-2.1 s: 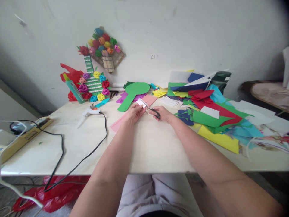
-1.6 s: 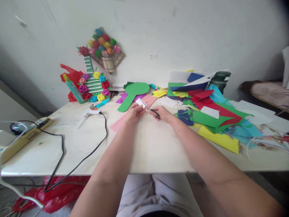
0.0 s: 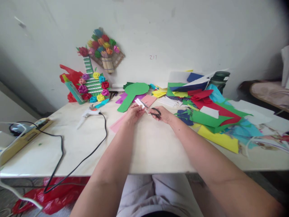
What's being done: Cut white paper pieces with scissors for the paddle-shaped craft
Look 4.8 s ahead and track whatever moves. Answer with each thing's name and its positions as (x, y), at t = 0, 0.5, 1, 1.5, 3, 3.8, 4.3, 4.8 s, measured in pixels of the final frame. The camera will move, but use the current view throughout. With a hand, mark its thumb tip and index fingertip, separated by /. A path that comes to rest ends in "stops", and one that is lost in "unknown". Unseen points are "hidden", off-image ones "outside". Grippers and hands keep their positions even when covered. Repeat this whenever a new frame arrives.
right hand: (149, 110)/(149, 114) (148, 111)/(151, 115) (146, 112)/(151, 114) (146, 114)/(151, 116) stops

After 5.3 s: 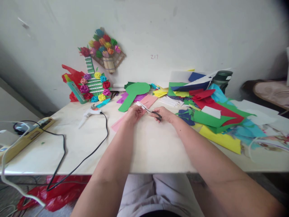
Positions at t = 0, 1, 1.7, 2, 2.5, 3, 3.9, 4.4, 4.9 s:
black-handled scissors: (152, 113) (151, 111) (155, 107) (158, 107) (157, 103) (156, 102) (160, 101) (158, 102) (154, 104)
small folded white paper piece: (140, 105) (139, 105) (140, 105) (142, 104) (147, 104) (148, 106) stops
left hand: (142, 108)/(143, 106) (140, 107)/(141, 106) (140, 106)/(141, 106) (144, 108)/(143, 107) (149, 108)/(149, 108) (145, 103)/(147, 105) (147, 107)/(147, 105) (147, 107)/(148, 109) (147, 106)/(147, 108)
right hand: (148, 115)/(153, 117) (148, 113)/(153, 116) (150, 108)/(154, 110) (153, 105)/(156, 110) (150, 104)/(154, 103) (150, 107)/(153, 103) (154, 104)/(157, 100) (153, 105)/(156, 102) (149, 108)/(152, 104)

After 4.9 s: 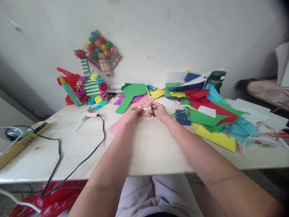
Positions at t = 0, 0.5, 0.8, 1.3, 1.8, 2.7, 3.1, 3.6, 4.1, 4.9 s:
black-handled scissors: (151, 105) (151, 104) (153, 104) (152, 103) (149, 108) (148, 112) stops
small folded white paper piece: (145, 108) (144, 109) (144, 108) (142, 105) (137, 105) stops
left hand: (144, 107)/(144, 109) (142, 106)/(143, 108) (143, 106)/(144, 109) (146, 107)/(144, 109) (138, 104)/(138, 106) (138, 105)/(139, 105) (137, 105)/(139, 105) (138, 105)/(139, 105) (137, 105)/(138, 105) (134, 103)/(135, 104)
right hand: (146, 109)/(149, 105) (146, 109)/(148, 105) (147, 108)/(150, 104) (147, 107)/(149, 103) (146, 111)/(147, 113) (146, 114)/(149, 117) (145, 115)/(149, 117) (145, 115)/(148, 117) (146, 116)/(147, 117) (147, 118)/(149, 115)

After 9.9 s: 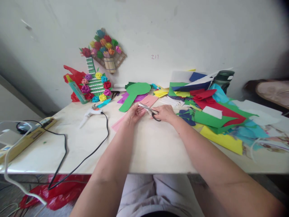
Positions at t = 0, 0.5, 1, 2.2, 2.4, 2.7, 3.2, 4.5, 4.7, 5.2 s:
black-handled scissors: (150, 110) (151, 110) (154, 108) (153, 103) (153, 103) (153, 103) (155, 104) (157, 113) stops
small folded white paper piece: (141, 105) (142, 106) (144, 107) (148, 107) (147, 107) (148, 108) (145, 105) (141, 105) stops
left hand: (139, 105)/(141, 104) (139, 105)/(141, 104) (140, 104)/(142, 104) (145, 106)/(147, 105) (144, 106)/(147, 104) (146, 106)/(146, 105) (141, 103)/(142, 102) (138, 103)/(140, 104) (139, 104)/(141, 104) (140, 105)/(142, 105)
right hand: (151, 117)/(152, 111) (151, 116)/(152, 112) (153, 111)/(154, 110) (151, 109)/(151, 104) (152, 108)/(151, 103) (152, 108)/(152, 103) (153, 109)/(154, 107) (154, 116)/(155, 116) stops

